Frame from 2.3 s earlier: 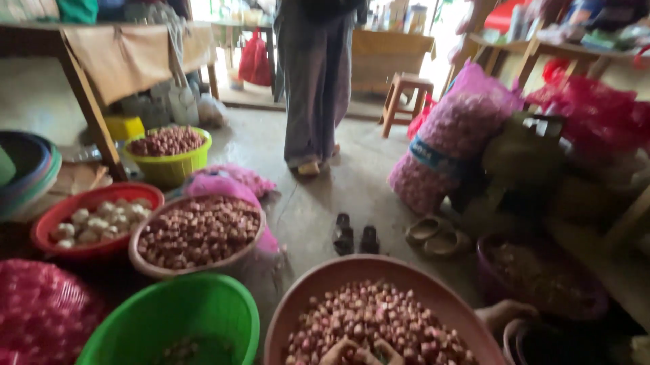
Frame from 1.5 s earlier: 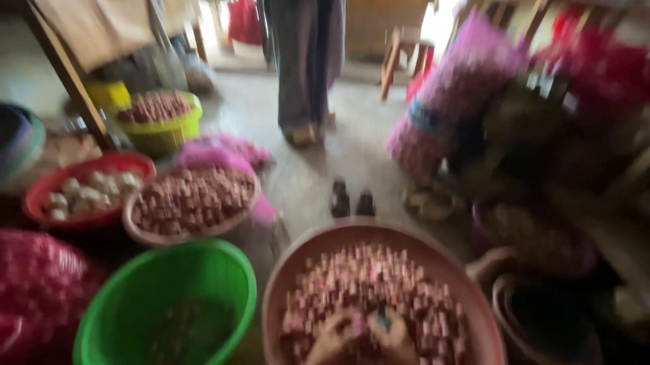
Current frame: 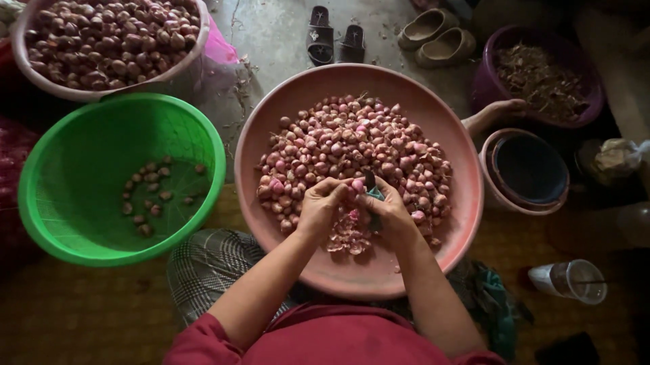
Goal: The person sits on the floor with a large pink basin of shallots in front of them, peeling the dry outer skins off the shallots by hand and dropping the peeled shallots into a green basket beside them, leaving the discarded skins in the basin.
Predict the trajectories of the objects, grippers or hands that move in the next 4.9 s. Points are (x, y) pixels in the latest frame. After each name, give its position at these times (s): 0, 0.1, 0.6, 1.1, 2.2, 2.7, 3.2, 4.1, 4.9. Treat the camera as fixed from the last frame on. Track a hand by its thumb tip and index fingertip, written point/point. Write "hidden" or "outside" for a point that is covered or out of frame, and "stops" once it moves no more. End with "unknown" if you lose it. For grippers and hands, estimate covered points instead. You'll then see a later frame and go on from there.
small knife with teal handle: (374, 193) (376, 192) (358, 189) (375, 191) (372, 201) (371, 213) (367, 208) (365, 204) (372, 184)
left hand: (345, 186)/(351, 181) (338, 179)/(349, 179) (326, 177)/(329, 186) (349, 196)/(352, 192) (351, 206)/(349, 195) (352, 204)/(348, 196) (361, 213)/(352, 203) (321, 204)/(320, 198) (350, 187)/(348, 182)
right hand: (359, 193)/(356, 183) (359, 192)/(357, 182) (347, 189)/(354, 178) (357, 191)/(357, 185) (365, 196)/(360, 187) (361, 210)/(358, 194) (371, 201)/(365, 197) (350, 207)/(351, 198) (358, 184)/(356, 183)

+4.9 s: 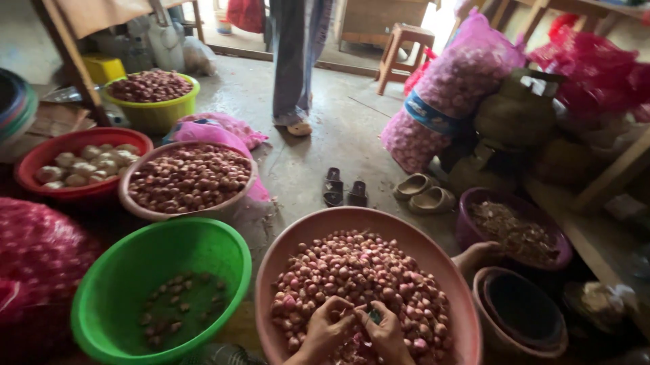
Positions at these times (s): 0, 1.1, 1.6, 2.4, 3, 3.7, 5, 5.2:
small knife with teal handle: (374, 315) (366, 311) (363, 314) (368, 316) (367, 318) (366, 324) (380, 317) (390, 323)
small brownish shallot: (356, 310) (349, 299) (352, 305) (347, 302) (346, 302) (349, 302) (337, 313) hidden
left hand: (353, 315)/(351, 311) (346, 303)/(343, 296) (350, 312)/(348, 302) (349, 309)/(347, 295) (346, 309)/(346, 297) (343, 308)/(348, 296) (336, 315)/(338, 302) (334, 319)/(336, 315)
right hand: (360, 314)/(359, 313) (362, 312)/(356, 293) (361, 305)/(353, 295) (365, 314)/(358, 296) (366, 312)/(358, 296) (370, 316)/(359, 300) (367, 316)/(367, 312) (374, 320)/(374, 311)

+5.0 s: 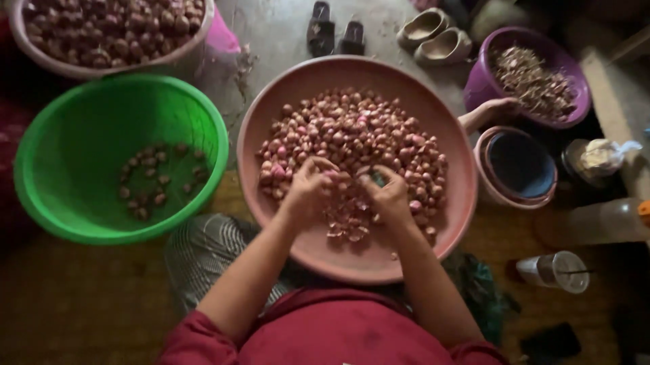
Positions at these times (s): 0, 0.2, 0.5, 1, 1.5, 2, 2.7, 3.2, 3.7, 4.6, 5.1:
small knife with teal handle: (377, 178) (386, 183) (379, 188) (373, 192) (369, 193) (355, 187) (357, 201) (383, 197) (363, 192) (373, 183) (372, 181)
small dry-skinned shallot: hidden hidden hidden (351, 193) (352, 194) (322, 183) hidden hidden hidden hidden hidden
left hand: (331, 178)/(332, 165) (327, 181)/(329, 178) (337, 192)/(339, 192) (347, 196)/(349, 190) (347, 196)/(353, 196) (325, 176)/(331, 186) (341, 201)/(338, 198) (322, 174)/(325, 185) (334, 187)/(338, 185) (345, 186)/(349, 188) (326, 158)/(330, 158)
right hand: (363, 177)/(363, 173) (370, 181)/(370, 172) (364, 188)/(365, 179) (354, 192)/(354, 190) (356, 191)/(355, 192) (338, 194)/(338, 180) (342, 208)/(342, 200) (365, 207)/(370, 198) (348, 198)/(350, 188) (356, 185)/(357, 179) (354, 183)/(355, 178)

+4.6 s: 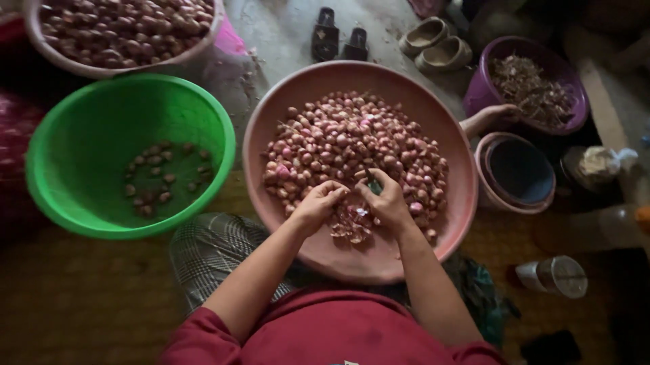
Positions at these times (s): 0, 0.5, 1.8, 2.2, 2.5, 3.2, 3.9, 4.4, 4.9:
small knife with teal handle: (374, 186) (373, 184) (357, 190) (362, 196) (363, 197) (380, 191) (368, 201) stops
purple-pink shallot: hidden hidden (337, 182) (346, 184) (346, 187) (350, 194) stops
left hand: (346, 188)/(351, 191) (328, 160)/(332, 161) (336, 188)/(338, 172) (342, 185)/(348, 177) (344, 190)/(349, 185) (349, 200)/(351, 185) (341, 186)/(350, 184) (341, 188)/(348, 184) (345, 194)/(351, 186)
right hand: (358, 187)/(358, 181) (356, 184)/(357, 180) (355, 184)/(348, 172) (358, 196)/(351, 179) (355, 196)/(350, 187) (363, 189)/(363, 189) (363, 199)/(355, 186) stops

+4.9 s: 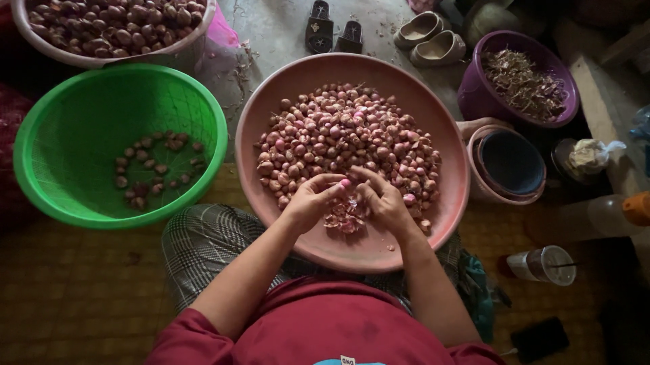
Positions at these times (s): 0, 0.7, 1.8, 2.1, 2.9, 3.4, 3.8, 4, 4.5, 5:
small knife with teal handle: (364, 197) (385, 198) (372, 184) (369, 195) (365, 198) (365, 196) (367, 198) (367, 199) (387, 189) (376, 200)
purple-pink shallot: (344, 185) (326, 193) hidden hidden hidden hidden hidden hidden hidden hidden
pale pink shallot: hidden hidden (351, 191) (347, 185) (343, 185) (345, 183) (343, 183) (342, 183) (268, 158) (89, 179)
left hand: (339, 185)/(345, 177) (326, 179)/(330, 181) (346, 194)/(348, 183) (343, 189)/(342, 178) (339, 190)/(337, 178) (338, 188)/(340, 175) (340, 187)/(340, 178) (339, 186)/(341, 178) (306, 167)/(300, 154) (314, 184)/(311, 177)
right hand: (359, 189)/(353, 176) (375, 205)/(379, 195) (362, 186)/(358, 183) (362, 195)/(354, 179) (361, 192)/(350, 181) (362, 193)/(352, 177) (359, 196)/(350, 180) (358, 196)/(351, 181) (382, 182)/(373, 168) (377, 183)/(369, 170)

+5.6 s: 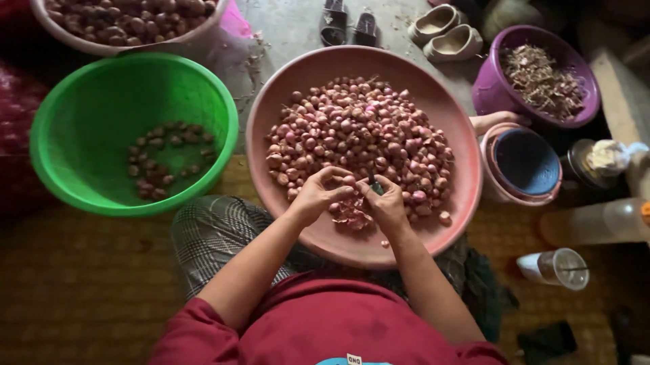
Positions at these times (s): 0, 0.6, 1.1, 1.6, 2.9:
left hand: (349, 187)/(350, 176) (344, 180)/(350, 175) (346, 179)/(351, 177) (353, 187)/(354, 183) (340, 176)/(349, 171)
right hand: (359, 184)/(357, 182) (361, 193)/(356, 177) (360, 188)/(356, 179) (362, 186)/(362, 176) (378, 186)/(370, 176)

